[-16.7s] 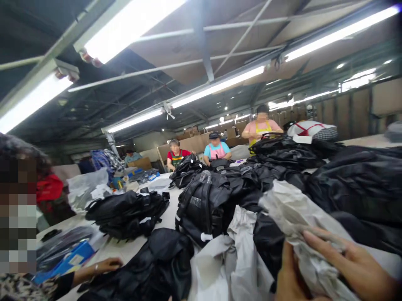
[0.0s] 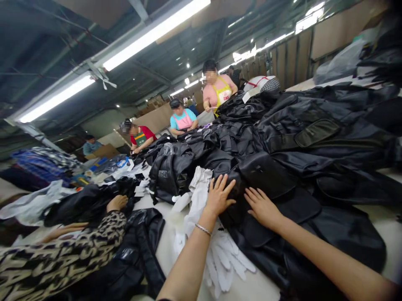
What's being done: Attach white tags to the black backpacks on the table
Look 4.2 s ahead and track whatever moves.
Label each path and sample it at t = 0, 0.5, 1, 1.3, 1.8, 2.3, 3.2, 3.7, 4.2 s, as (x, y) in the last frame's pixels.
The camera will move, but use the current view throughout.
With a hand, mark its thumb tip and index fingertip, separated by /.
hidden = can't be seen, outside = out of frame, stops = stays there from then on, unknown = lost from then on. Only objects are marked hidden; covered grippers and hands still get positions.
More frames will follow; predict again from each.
large white stuffing paper sheet: (196, 196) (194, 202) (191, 210) (200, 225) (235, 214) (261, 206) (274, 223) (247, 210) (315, 248)
left hand: (235, 203)/(233, 182) (208, 210)/(194, 198) (178, 230)/(179, 227) (208, 278)/(211, 277) (210, 239)/(198, 212) (206, 216)/(199, 192) (215, 184)/(222, 179) (174, 186)/(173, 185) outside/(300, 245)
right hand: (249, 208)/(243, 196) (243, 207)/(238, 193) (246, 241)/(237, 226) (223, 240)/(214, 219) unknown

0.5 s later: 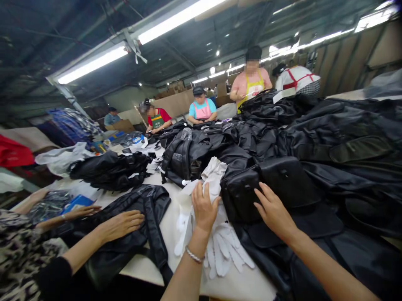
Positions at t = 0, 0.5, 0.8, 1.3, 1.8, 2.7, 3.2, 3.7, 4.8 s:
large white stuffing paper sheet: (207, 188) (205, 194) (216, 209) (249, 208) (281, 208) (293, 227) (261, 208) (332, 263) hidden
left hand: (220, 199)/(208, 185) (191, 208)/(191, 206) (217, 256)/(220, 256) (218, 225)/(212, 197) (218, 203)/(215, 179) (239, 174)/(247, 171) (194, 167)/(193, 167) outside/(313, 256) unknown
right hand: (257, 205)/(253, 191) (254, 236)/(247, 221) (234, 228)/(230, 208) unknown

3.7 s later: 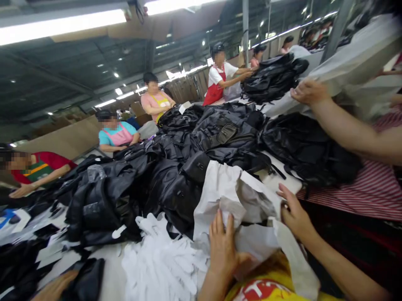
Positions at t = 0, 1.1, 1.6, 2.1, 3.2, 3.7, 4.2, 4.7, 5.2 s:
large white stuffing paper sheet: (239, 213) outside outside hidden hidden hidden hidden hidden hidden
small torn piece of white paper: hidden hidden (276, 198) (276, 212) hidden hidden hidden hidden hidden
black backpack with two buckled pockets: (185, 192) (185, 192) (185, 192) (185, 192) (223, 197) (224, 199) (220, 197) (223, 198) (222, 200)

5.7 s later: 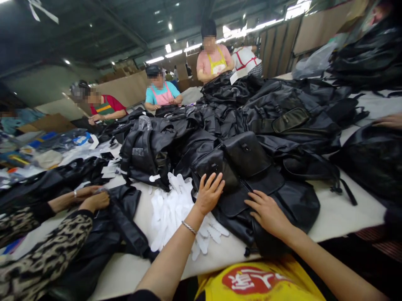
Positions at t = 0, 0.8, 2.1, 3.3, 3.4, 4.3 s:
black backpack with two buckled pockets: (254, 188) (253, 192) (260, 192) (251, 193) (251, 194) (248, 193)
left hand: (221, 192)/(226, 183) (207, 186)/(211, 179) (210, 165)/(211, 172) (216, 174)/(217, 174) (216, 174)/(217, 174) (216, 176)/(213, 168)
right hand: (253, 210)/(244, 201) (223, 177)/(221, 175) (224, 183)/(223, 179) (211, 162)/(215, 162) (211, 161)/(215, 161) (230, 183)/(226, 181)

